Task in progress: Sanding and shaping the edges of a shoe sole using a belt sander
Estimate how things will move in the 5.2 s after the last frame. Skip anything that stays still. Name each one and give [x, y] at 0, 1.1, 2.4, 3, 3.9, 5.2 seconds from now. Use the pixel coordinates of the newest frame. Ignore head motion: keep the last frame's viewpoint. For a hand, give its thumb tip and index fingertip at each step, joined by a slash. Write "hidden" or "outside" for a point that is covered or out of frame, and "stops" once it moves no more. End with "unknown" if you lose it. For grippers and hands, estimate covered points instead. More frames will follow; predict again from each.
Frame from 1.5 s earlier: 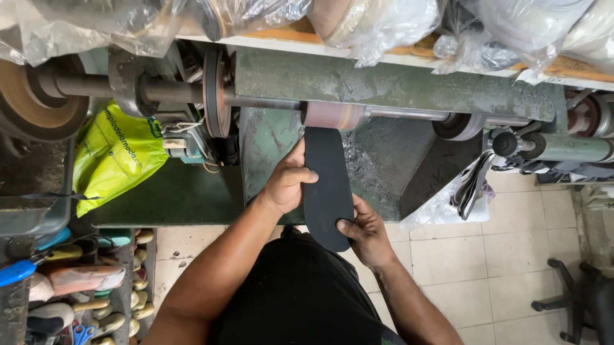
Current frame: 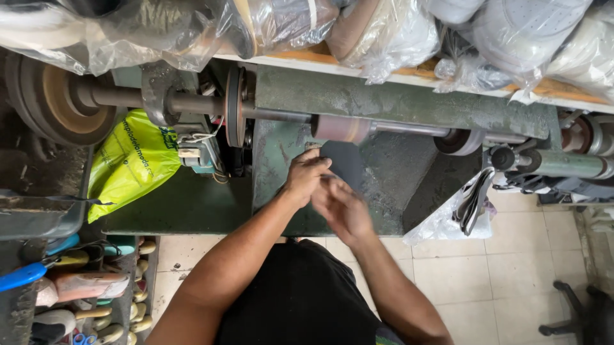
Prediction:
black shoe sole: [341, 165] [358, 160] [594, 269] [590, 191] [587, 189] [582, 191]
left hand: [329, 160]/[327, 157] [319, 176]/[337, 157] [583, 261]/[597, 244] [569, 182]/[577, 170] [570, 179]/[572, 170] [560, 177]/[563, 162]
right hand: [337, 181]/[335, 181] [356, 170]/[369, 155] [592, 309]/[599, 295] [603, 200]/[604, 187] [595, 192]/[598, 181] [603, 203]/[601, 191]

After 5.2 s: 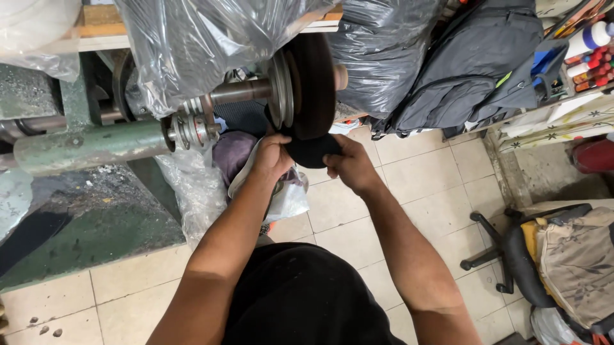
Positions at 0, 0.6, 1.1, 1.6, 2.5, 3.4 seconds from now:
black shoe sole: [311, 150] [322, 164] [307, 163] [395, 259] outside hidden
left hand: [290, 137]/[290, 118] [291, 162]/[303, 133] [280, 159]/[283, 153] [384, 259]/[395, 251] outside outside
right hand: [328, 162]/[322, 147] [335, 180]/[333, 174] [322, 173]/[321, 165] [412, 331]/[434, 322] outside outside

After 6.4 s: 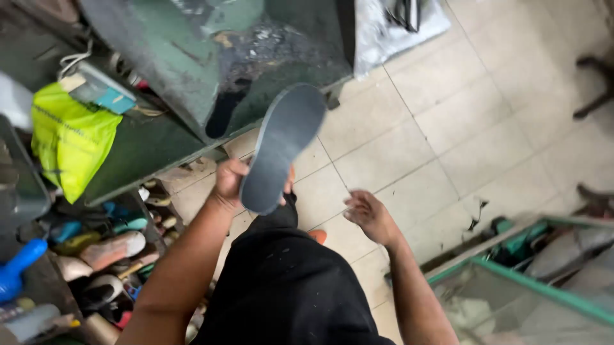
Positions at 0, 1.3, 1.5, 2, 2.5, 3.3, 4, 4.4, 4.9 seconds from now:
dark grey shoe sole with pale edge: [281, 149] [160, 21] outside [136, 24] outside [164, 44] [181, 56] [170, 28] [160, 16]
left hand: [248, 170]/[287, 162] [141, 19]/[130, 16] outside [143, 40]/[127, 28] [129, 14]/[116, 1] [150, 50]/[140, 34] [160, 55]/[151, 48] outside outside
right hand: [348, 219]/[354, 196] outside outside outside outside outside outside outside outside

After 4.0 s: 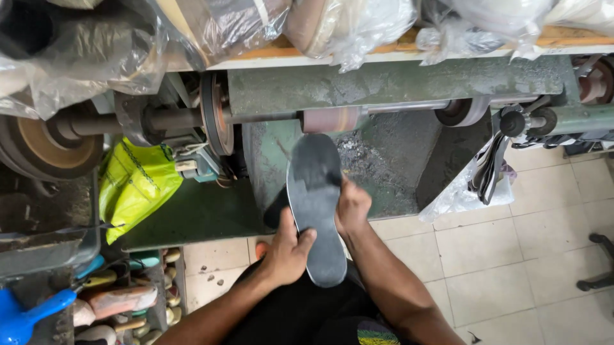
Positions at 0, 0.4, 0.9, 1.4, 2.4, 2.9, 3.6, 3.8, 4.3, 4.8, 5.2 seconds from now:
dark grey shoe sole with pale edge: [317, 208] [327, 200] [325, 190] [334, 191] [339, 199] [336, 179] [328, 190] [320, 179] [313, 195] [311, 176] [303, 162]
left hand: [313, 226]/[301, 205] [285, 157]/[314, 142] [262, 146]/[310, 130] [263, 147]/[316, 129] [265, 160]/[315, 136] [277, 138]/[322, 120] [305, 190]/[308, 158] [324, 223]/[310, 192] [309, 230]/[306, 206] [306, 208]/[304, 185] [301, 188]/[298, 169]
right hand: [350, 178]/[321, 161] [318, 181]/[327, 166] [319, 179]/[326, 162] [334, 186]/[337, 172] [336, 189]/[339, 175] [333, 162]/[338, 150] [325, 183]/[334, 161] [315, 174]/[324, 151] [336, 176]/[319, 152] [382, 130]/[336, 105] [359, 123]/[340, 99]

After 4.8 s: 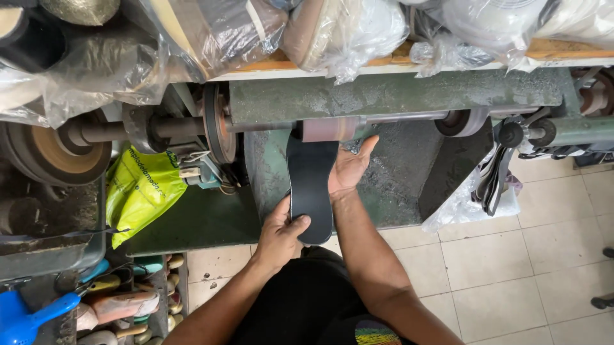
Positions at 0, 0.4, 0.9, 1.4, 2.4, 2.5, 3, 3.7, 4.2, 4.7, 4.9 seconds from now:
dark grey shoe sole with pale edge: [312, 184] [304, 170] [318, 212] [316, 178] [313, 187] [310, 179] [318, 159] [332, 172] [335, 177] [319, 180] [316, 171]
left hand: [306, 215]/[305, 193] [302, 195]/[300, 177] [309, 257]/[310, 232] [311, 207]/[311, 186] [310, 219]/[310, 199] [310, 211]/[309, 193] [318, 164]/[316, 156] [318, 172]/[333, 135] [321, 185]/[331, 139] [302, 188]/[304, 150] [307, 173]/[303, 141]
right hand: [382, 139]/[336, 115] [359, 133]/[340, 109] [388, 180]/[340, 157] [385, 148]/[328, 126] [377, 154]/[319, 136] [376, 149]/[316, 131] [373, 141]/[332, 121] [334, 185]/[340, 157] [337, 198]/[340, 175] [325, 202]/[327, 176] [326, 187]/[325, 161]

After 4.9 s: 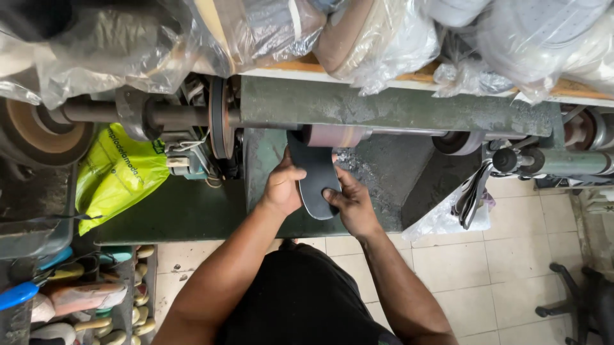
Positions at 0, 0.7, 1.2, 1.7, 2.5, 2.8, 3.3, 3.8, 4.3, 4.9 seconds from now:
dark grey shoe sole with pale edge: [315, 172] [313, 170] [322, 179] [331, 165] [319, 153] [325, 178] [332, 206] [307, 172] [325, 192] [326, 161]
left hand: [305, 174]/[305, 140] [304, 169]/[320, 141] [309, 182]/[323, 141] [322, 177]/[336, 143] [307, 154]/[316, 127] [295, 174]/[307, 153] [300, 229]/[305, 206] [307, 182]/[303, 174] [315, 207]/[305, 192] [325, 162]/[322, 157]
right hand: [323, 189]/[324, 163] [326, 192]/[327, 164] [336, 209]/[339, 180] [334, 169]/[337, 157] [322, 151]/[324, 142] [334, 197]/[337, 172] [365, 166]/[368, 153] [365, 146]/[345, 129] [393, 168]/[353, 141] [380, 149]/[348, 116]

